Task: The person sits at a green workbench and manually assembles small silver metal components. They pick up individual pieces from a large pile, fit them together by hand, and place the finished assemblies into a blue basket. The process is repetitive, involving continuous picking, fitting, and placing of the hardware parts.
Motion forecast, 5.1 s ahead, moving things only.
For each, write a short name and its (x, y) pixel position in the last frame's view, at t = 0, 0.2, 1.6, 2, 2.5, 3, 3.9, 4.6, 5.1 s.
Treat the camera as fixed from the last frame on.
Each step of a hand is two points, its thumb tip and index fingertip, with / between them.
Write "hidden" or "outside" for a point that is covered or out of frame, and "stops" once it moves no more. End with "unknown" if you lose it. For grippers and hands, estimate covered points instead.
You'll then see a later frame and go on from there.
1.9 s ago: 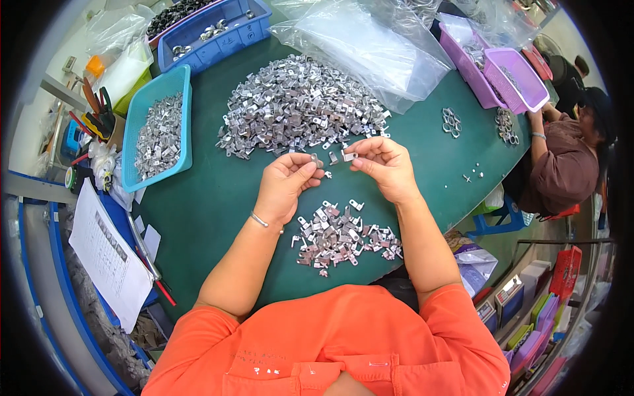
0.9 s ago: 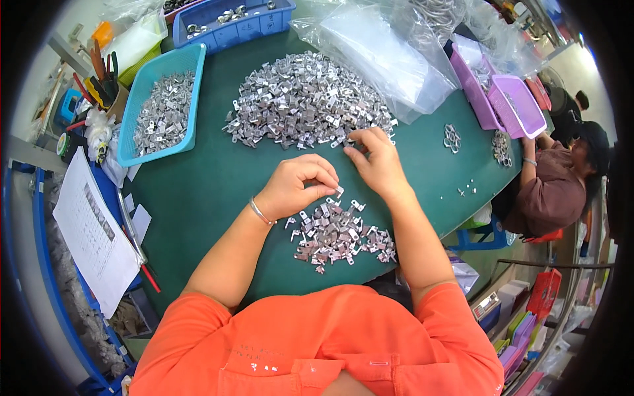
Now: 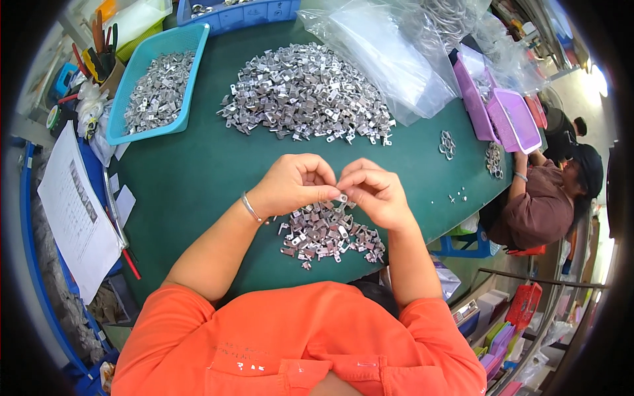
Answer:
small silver metal bracket: hidden hidden (319, 159) (310, 205) hidden hidden hidden hidden hidden
small silver metal bracket: hidden hidden hidden (316, 162) (309, 165) (325, 172) (312, 157) hidden hidden
small silver metal bracket: hidden hidden hidden (338, 160) (333, 173) (339, 171) (337, 171) (324, 184) (324, 184)
left hand: (336, 203)/(338, 187) (318, 199)/(327, 183) (312, 157)/(316, 149) (309, 192)/(311, 187) (306, 162)/(309, 155) (315, 167)/(319, 157) (308, 160)/(310, 160) (304, 159)/(305, 151) (302, 157)/(306, 145)
right hand: (353, 187)/(346, 182) (353, 151)/(339, 135) (339, 179)/(336, 171) (340, 164)/(339, 159) (339, 175)/(333, 169) (348, 170)/(340, 166) (348, 170)/(339, 169) (334, 170)/(332, 159) (327, 176)/(325, 168)

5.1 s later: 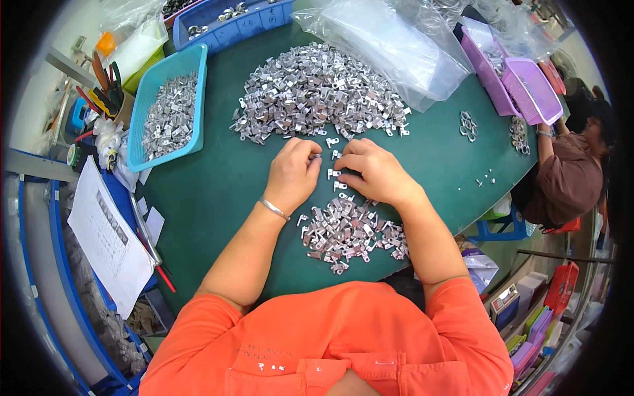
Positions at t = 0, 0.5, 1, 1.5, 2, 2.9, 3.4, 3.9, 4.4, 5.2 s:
small silver metal bracket: (315, 156) (332, 162) (326, 197) hidden hidden hidden hidden hidden hidden hidden
small silver metal bracket: (336, 154) (353, 189) (351, 175) hidden hidden hidden hidden hidden hidden hidden
small silver metal bracket: hidden hidden hidden hidden hidden hidden hidden (324, 163) (326, 178) hidden
left hand: (317, 160)/(319, 146) (321, 163)/(326, 151) (323, 173)/(328, 176) (325, 164)/(335, 139) (326, 151)/(331, 149) (323, 176)/(332, 168) (350, 223)/(356, 217) (313, 165)/(312, 159) (316, 179)/(317, 177) (323, 157)/(322, 157)
right hand: (345, 175)/(342, 167) (361, 179)/(356, 178) (356, 174)/(353, 172) (350, 160)/(351, 154) (359, 141)/(352, 135) (372, 171)/(354, 164) (362, 155)/(347, 143) (368, 172)/(361, 165) (355, 174)/(351, 166) (360, 160)/(357, 150)

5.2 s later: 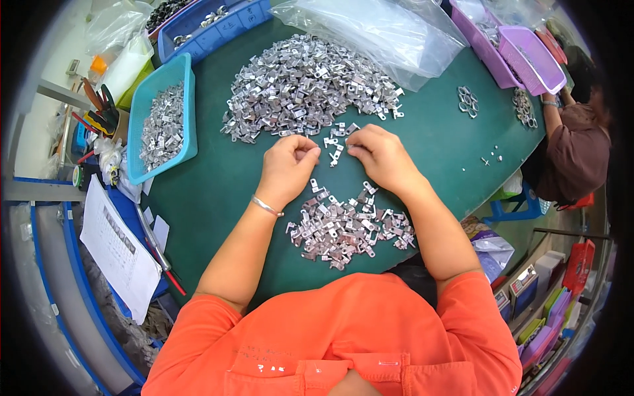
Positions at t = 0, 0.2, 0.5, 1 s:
small silver metal bracket: hidden (316, 154) (329, 193) hidden
small silver metal bracket: (335, 157) (335, 157) (336, 157) (346, 172)
left hand: (316, 149)/(315, 149) (306, 148)/(314, 153) (322, 179)/(321, 182) (325, 157)/(325, 151)
right hand: (354, 148)/(350, 138) (361, 153)/(354, 148) (353, 159)/(343, 152) (363, 156)/(357, 152)

